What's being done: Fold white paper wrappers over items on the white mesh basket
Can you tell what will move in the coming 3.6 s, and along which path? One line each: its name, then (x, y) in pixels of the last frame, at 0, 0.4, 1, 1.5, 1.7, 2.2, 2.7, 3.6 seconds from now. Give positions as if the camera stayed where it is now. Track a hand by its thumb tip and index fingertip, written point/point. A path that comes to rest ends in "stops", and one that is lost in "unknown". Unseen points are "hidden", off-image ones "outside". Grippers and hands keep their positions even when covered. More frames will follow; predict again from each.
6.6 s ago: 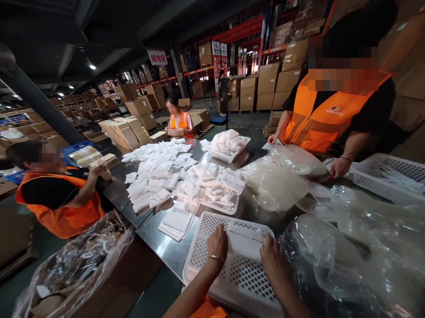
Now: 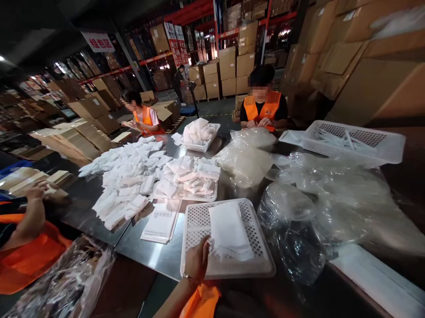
white paper wrapper: (229, 230) (231, 231) (235, 232) (237, 231) (236, 233) (232, 225) (232, 219) (231, 221)
left hand: (207, 241)/(210, 236) (224, 220)/(228, 219) (226, 241)/(236, 233) (218, 241)/(231, 238) (222, 246)/(230, 242) (220, 236)/(221, 239) (212, 219)/(216, 231) (209, 218)/(212, 220)

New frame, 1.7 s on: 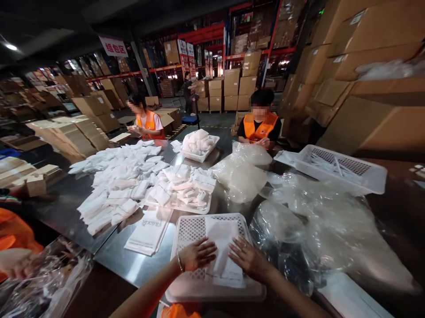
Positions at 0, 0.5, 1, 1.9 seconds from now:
white paper wrapper: (224, 251) (221, 242) (222, 235) (220, 236)
left hand: (208, 263)/(217, 260) (207, 252)/(208, 256) (202, 234)/(204, 247) (198, 232)/(201, 234)
right hand: (238, 258)/(228, 255) (235, 255)/(229, 253) (236, 237)/(239, 249) (236, 237)/(236, 237)

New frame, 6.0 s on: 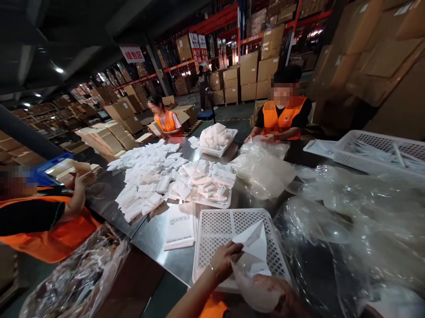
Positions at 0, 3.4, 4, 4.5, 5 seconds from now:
white paper wrapper: (252, 249) (247, 232) (246, 235) (243, 241) (248, 242)

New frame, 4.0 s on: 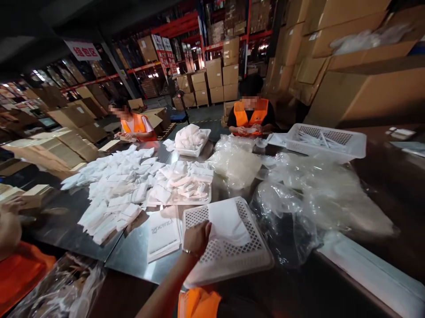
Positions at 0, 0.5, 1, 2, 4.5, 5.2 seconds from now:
white paper wrapper: (228, 223) (226, 230) (230, 229) (225, 216) (231, 214) (231, 223)
left hand: (209, 226)/(210, 228) (225, 227)/(228, 218) (216, 244)/(227, 232) (212, 226)/(216, 229) (223, 221)/(225, 210) (223, 217)/(233, 218)

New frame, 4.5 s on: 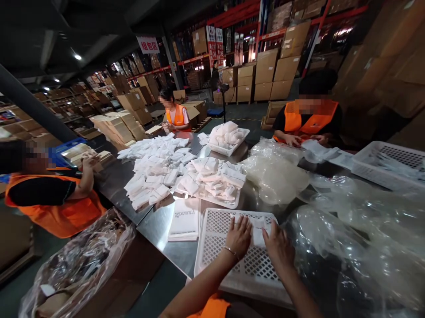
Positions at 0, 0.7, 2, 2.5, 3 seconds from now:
white paper wrapper: (258, 230) (256, 239) hidden hidden hidden
white paper wrapper: (185, 220) (185, 220) (187, 220) (237, 248) (238, 246)
left hand: (247, 234)/(251, 223) (250, 231)/(260, 235) (179, 211)/(181, 210) (229, 239)/(236, 233) (236, 253)/(236, 253)

